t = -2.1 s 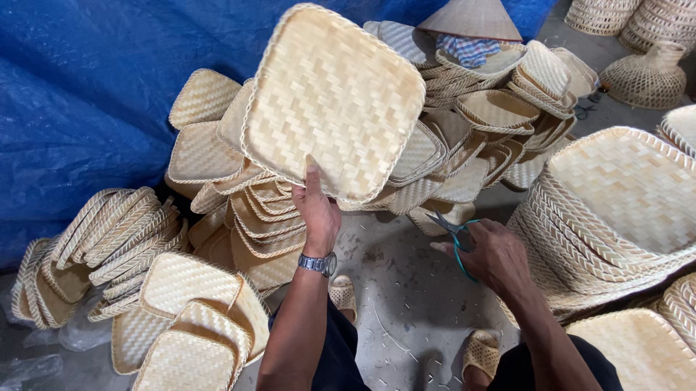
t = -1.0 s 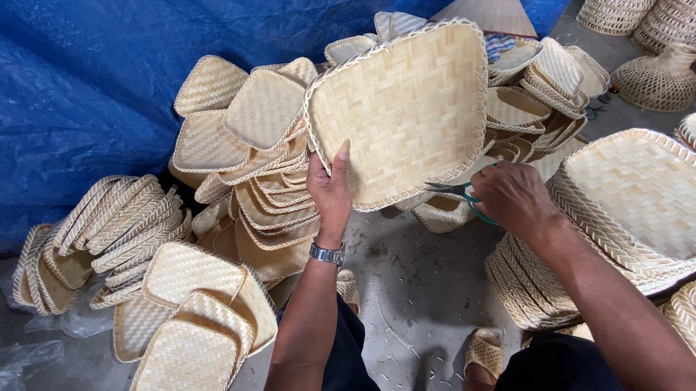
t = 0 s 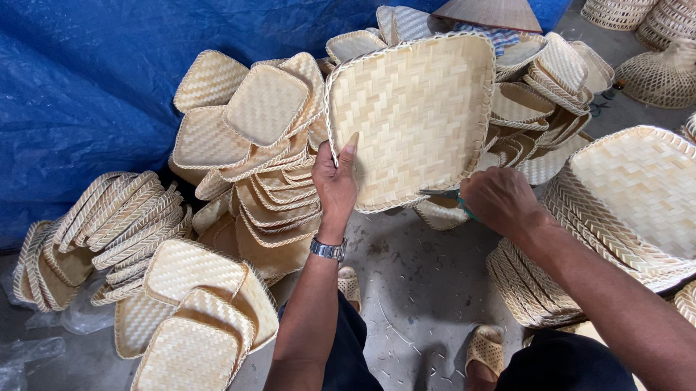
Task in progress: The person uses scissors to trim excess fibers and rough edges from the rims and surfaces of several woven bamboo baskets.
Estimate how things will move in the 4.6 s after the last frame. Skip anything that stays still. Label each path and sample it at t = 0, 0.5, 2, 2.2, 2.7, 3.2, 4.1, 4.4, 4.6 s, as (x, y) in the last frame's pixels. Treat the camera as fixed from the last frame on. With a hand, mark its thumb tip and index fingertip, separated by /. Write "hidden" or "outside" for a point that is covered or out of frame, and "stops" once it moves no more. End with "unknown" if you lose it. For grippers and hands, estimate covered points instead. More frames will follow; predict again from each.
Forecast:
square woven bamboo tray: (411, 122) (412, 125) (454, 142) (447, 145) (460, 142) (450, 134) (479, 159) (481, 164) (477, 172)
green-handled scissors: (457, 195) (455, 203) (556, 194) (547, 196) (558, 203) (526, 218) (444, 213) (432, 221) (436, 219)
left hand: (352, 145)/(353, 143) (354, 149)/(354, 148) (395, 175)/(386, 157) (386, 172)/(382, 159) (364, 161)/(378, 152) (365, 162)/(378, 149) (378, 168)/(394, 159) (382, 168)/(397, 160) (386, 168)/(400, 165)
right hand: (479, 185)/(487, 194) (472, 195)/(479, 205) (531, 193)/(536, 198) (518, 202)/(526, 204) (536, 196)/(538, 207) (504, 215)/(522, 218) (431, 217)/(445, 234) (425, 229)/(444, 242) (427, 229)/(446, 243)

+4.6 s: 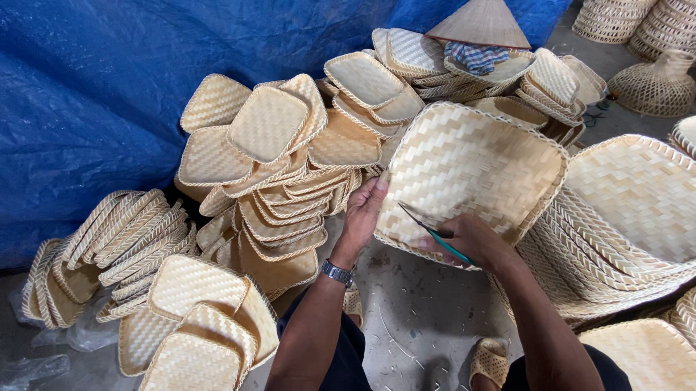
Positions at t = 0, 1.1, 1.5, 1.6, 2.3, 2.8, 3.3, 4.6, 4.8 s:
square woven bamboo tray: (471, 185) (465, 177) (464, 180) (461, 176) (448, 168) (449, 170) (467, 169) (478, 169) (476, 171)
green-handled scissors: (433, 231) (432, 230) (464, 202) (451, 205) (421, 214) (501, 180) (567, 186) (590, 190) (587, 192)
left hand: (383, 183)/(396, 179) (378, 182)/(392, 178) (376, 182)/(391, 178) (370, 181)/(386, 175) (367, 180)/(380, 177) (361, 179)/(375, 175) (397, 192)/(387, 182) (413, 197)/(404, 170) (408, 195)/(400, 167)
right hand: (424, 242)/(444, 255) (422, 251)/(450, 246) (441, 209)/(453, 218) (436, 222)/(460, 221) (427, 223)/(440, 223) (471, 195)/(507, 178) (533, 186)/(542, 196) (555, 186)/(563, 199) (552, 189)/(561, 200)

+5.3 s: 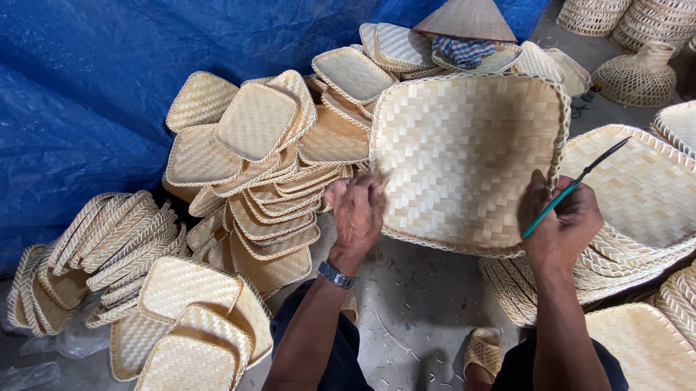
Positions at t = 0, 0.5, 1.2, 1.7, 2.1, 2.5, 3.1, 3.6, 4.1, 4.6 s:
square woven bamboo tray: (469, 165) (435, 194) (425, 222) (446, 210) (453, 183) (448, 178) (448, 178) (443, 181) (430, 185) (441, 186)
green-handled scissors: (574, 184) (539, 198) (509, 212) (550, 185) (416, 200) (403, 196) (400, 198) (444, 190) (524, 195) (529, 195)
left hand: (380, 187)/(374, 180) (354, 173)/(333, 154) (369, 180)/(361, 171) (367, 177)/(378, 186) (360, 179)/(371, 191) (361, 179)/(377, 180) (360, 177)/(376, 184) (352, 177)/(367, 179) (340, 172)/(350, 180) (448, 285)/(455, 227)
right hand: (542, 184)/(550, 190) (515, 203)/(523, 205) (482, 212)/(497, 210) (519, 182)/(549, 168) (418, 219)/(435, 205) (409, 209)/(420, 205) (406, 214)/(418, 206) (426, 219)/(456, 192) (498, 197)/(497, 198) (508, 190)/(508, 199)

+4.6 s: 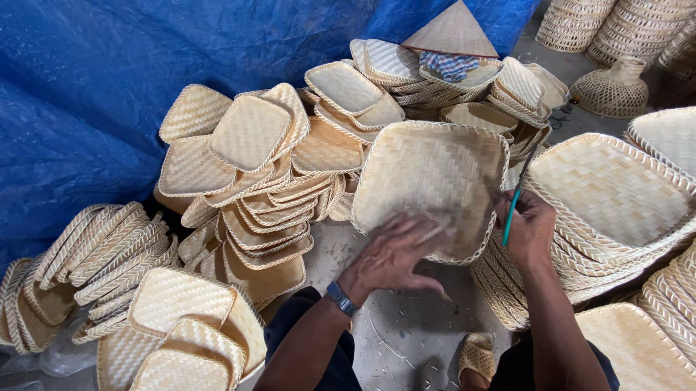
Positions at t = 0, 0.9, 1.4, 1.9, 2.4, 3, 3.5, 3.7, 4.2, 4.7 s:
square woven bamboo tray: (431, 191) (444, 212) (494, 203) (534, 178) (601, 193) (636, 193) outside outside (633, 352) (630, 354)
green-handled scissors: (514, 199) (544, 228) (595, 223) (645, 236) outside outside outside outside outside outside
left hand: (442, 286)/(447, 230) (364, 189)/(370, 180) (399, 191)/(404, 184) (424, 182)/(432, 167) (475, 186)/(487, 173) (509, 236)/(524, 228) (564, 273)/(616, 282) (506, 264)/(539, 237) (286, 255)/(282, 243) (307, 321)/(301, 316)
right hand: (495, 194)/(494, 202) (524, 239)/(523, 231) (564, 231)/(559, 220) (605, 238)/(624, 247) (663, 272)/(680, 282) outside outside outside outside outside

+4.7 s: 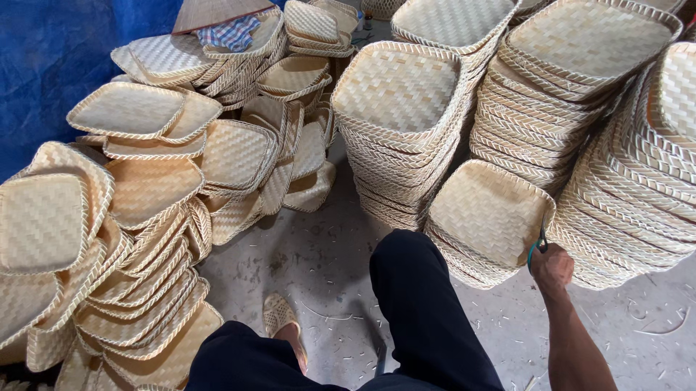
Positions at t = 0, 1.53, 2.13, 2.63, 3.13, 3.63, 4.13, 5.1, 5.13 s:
square woven bamboo tray: (490, 213) hidden (469, 235) stops
green-handled scissors: (538, 242) hidden (378, 229) (382, 166) (382, 143) (357, 131) (309, 157) (277, 115) (278, 117)
square woven bamboo tray: hidden outside outside (175, 178) (255, 158) (215, 155) (130, 135) (175, 176) (177, 179)
left hand: (245, 361)/(237, 359) outside outside (60, 217)/(76, 220) (166, 192)/(178, 180) (128, 212)/(137, 186) (55, 259)/(58, 226) (183, 205)/(136, 183) (212, 209)/(164, 184)

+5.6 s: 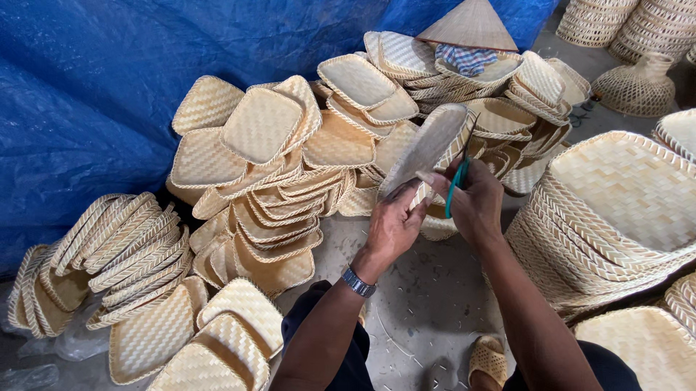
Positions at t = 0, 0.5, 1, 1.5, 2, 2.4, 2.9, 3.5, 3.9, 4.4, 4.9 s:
green-handled scissors: (461, 166) (474, 161) (450, 183) (448, 182) (493, 183) (524, 214) (526, 218) (528, 187) (582, 174) (580, 178) (571, 177)
square woven bamboo tray: (426, 157) (440, 176) (434, 182) (445, 197) (433, 180) (437, 162) (422, 190) (427, 160) (456, 210) (457, 219) (455, 219)
left hand: (426, 199)/(425, 178) (422, 199)/(427, 181) (412, 194)/(417, 178) (412, 198)/(417, 189) (390, 186)/(392, 174) (363, 175)/(362, 152) (330, 154)/(335, 136) (330, 172)/(332, 160) (357, 166)/(350, 144) (380, 185)/(379, 157) (386, 177)/(385, 163)
right hand: (431, 177)/(447, 173) (446, 165)/(450, 161) (450, 197)/(469, 187) (451, 188)/(468, 194) (471, 188)/(505, 178) (502, 216)/(501, 208) (505, 225)/(509, 215) (501, 188)/(504, 192) (544, 186)/(548, 178) (543, 191)/(549, 179) (536, 192)/(542, 179)

